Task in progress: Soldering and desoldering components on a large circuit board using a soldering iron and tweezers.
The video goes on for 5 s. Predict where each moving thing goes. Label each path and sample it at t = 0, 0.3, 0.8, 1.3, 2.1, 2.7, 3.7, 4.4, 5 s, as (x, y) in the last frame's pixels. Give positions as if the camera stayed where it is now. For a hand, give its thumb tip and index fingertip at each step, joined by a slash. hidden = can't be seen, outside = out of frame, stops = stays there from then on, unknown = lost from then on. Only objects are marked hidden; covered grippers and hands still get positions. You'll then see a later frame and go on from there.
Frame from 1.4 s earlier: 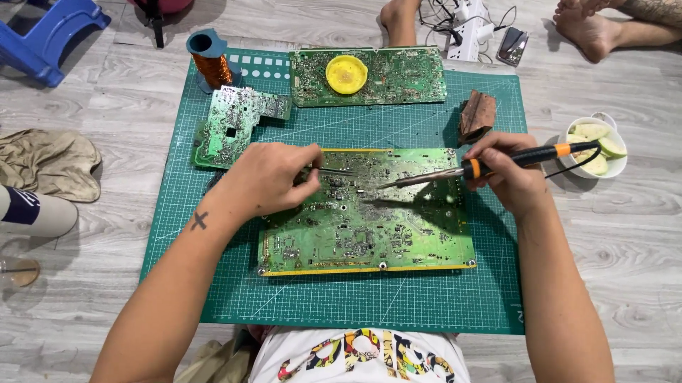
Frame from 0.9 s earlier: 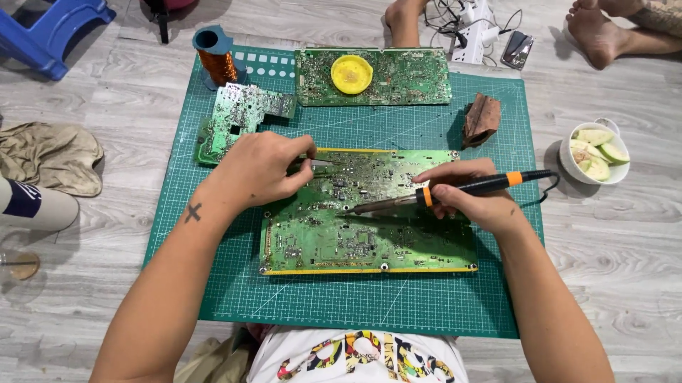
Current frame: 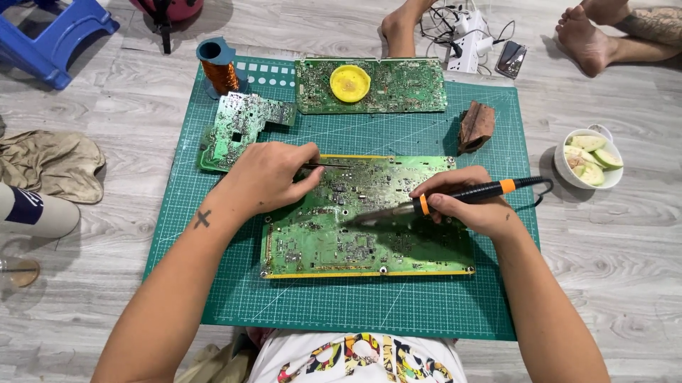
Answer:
black and orange soldering iron: (437, 202) (438, 197) (461, 180) (509, 191) (515, 289) (491, 204) (465, 163) (477, 265) (478, 283)
metal tweezers: (324, 165) (319, 160) (310, 146) (292, 146) (301, 161) (262, 221) (307, 254) (334, 197) (328, 180)
large green circuit board with yellow edges: (365, 216) (365, 216) (365, 216) (367, 216) (366, 214) (345, 225) (367, 208) stops
left hand: (319, 165)/(306, 169) (319, 160)/(299, 168) (300, 154)/(281, 166) (287, 156)/(269, 166) (291, 172)/(287, 170) (273, 284)/(253, 240) (342, 303)/(293, 263) (338, 201)/(306, 204) (327, 185)/(312, 174)
right hand: (430, 197)/(417, 194) (433, 191)/(420, 188) (457, 171)/(441, 171) (507, 186)/(489, 179) (529, 275)/(503, 274) (499, 187)/(478, 192) (484, 140)/(452, 149) (475, 258)/(454, 248) (468, 272)/(454, 259)

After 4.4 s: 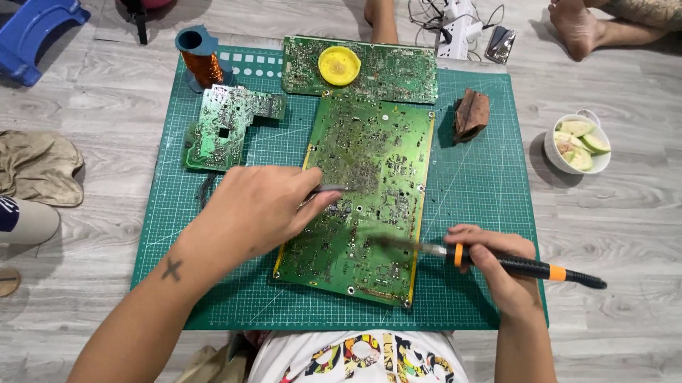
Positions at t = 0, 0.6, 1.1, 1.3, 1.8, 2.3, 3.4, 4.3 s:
black and orange soldering iron: (474, 256) (476, 274) (478, 220) (480, 181) (482, 220) (481, 231) (481, 227) (480, 215)
metal tweezers: (328, 189) (322, 171) (323, 173) (323, 162) (334, 173) (339, 179) (338, 185) (334, 217)
left hand: (333, 193)/(300, 197) (321, 176)/(305, 165) (326, 180)/(311, 161) (311, 169)/(304, 159) (323, 171)/(325, 166) (327, 175)/(327, 172) (324, 180)/(327, 176) (328, 214)/(317, 211)
right hand: (473, 249)/(451, 239) (466, 264)/(451, 250) (484, 212)/(453, 199) (462, 191)/(447, 172) (449, 206)/(445, 218) (448, 220)/(448, 236) (446, 216)/(444, 230) (443, 205)/(442, 219)

